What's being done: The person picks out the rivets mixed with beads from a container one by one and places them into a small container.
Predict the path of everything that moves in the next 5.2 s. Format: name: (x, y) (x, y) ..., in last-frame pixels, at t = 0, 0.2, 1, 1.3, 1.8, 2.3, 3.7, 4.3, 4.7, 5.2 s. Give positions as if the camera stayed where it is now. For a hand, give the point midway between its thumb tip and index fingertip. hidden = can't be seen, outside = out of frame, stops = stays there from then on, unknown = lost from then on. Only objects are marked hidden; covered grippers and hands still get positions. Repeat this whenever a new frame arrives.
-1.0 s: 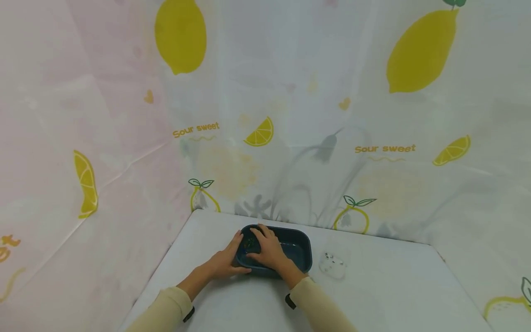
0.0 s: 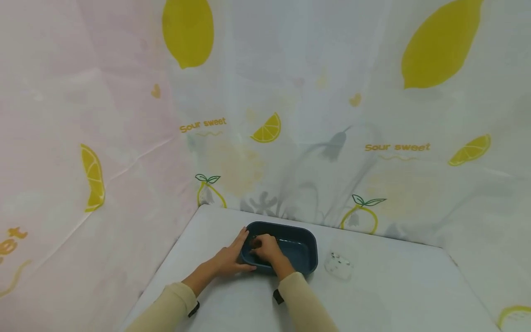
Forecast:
small metal rivet: hidden hidden hidden (251, 249) (256, 240) (286, 236) (341, 243) (340, 249) (339, 248) hidden
right hand: (246, 250) (246, 252) (247, 251) (246, 250) (253, 240) (283, 235) (338, 243) (338, 248) (338, 247) (324, 222)

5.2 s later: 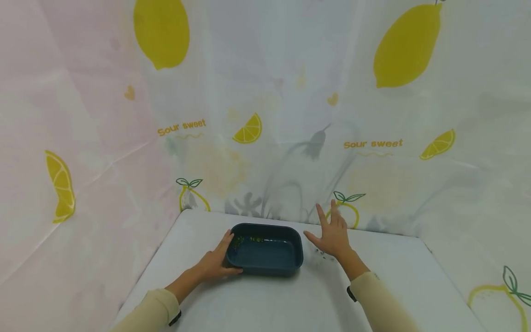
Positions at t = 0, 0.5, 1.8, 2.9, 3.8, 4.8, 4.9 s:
right hand: (308, 220) (288, 223) (260, 229) (237, 234) (233, 239) (234, 245) (234, 245)

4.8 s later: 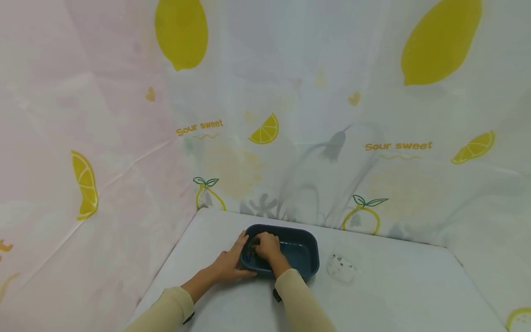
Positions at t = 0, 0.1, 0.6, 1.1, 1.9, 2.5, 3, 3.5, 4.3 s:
small metal rivet: hidden hidden hidden hidden (251, 243) (268, 235) (299, 227) (337, 229) hidden
right hand: (248, 246) (248, 246) (248, 246) (249, 249) (246, 243) (263, 235) (294, 226) (333, 228) unknown

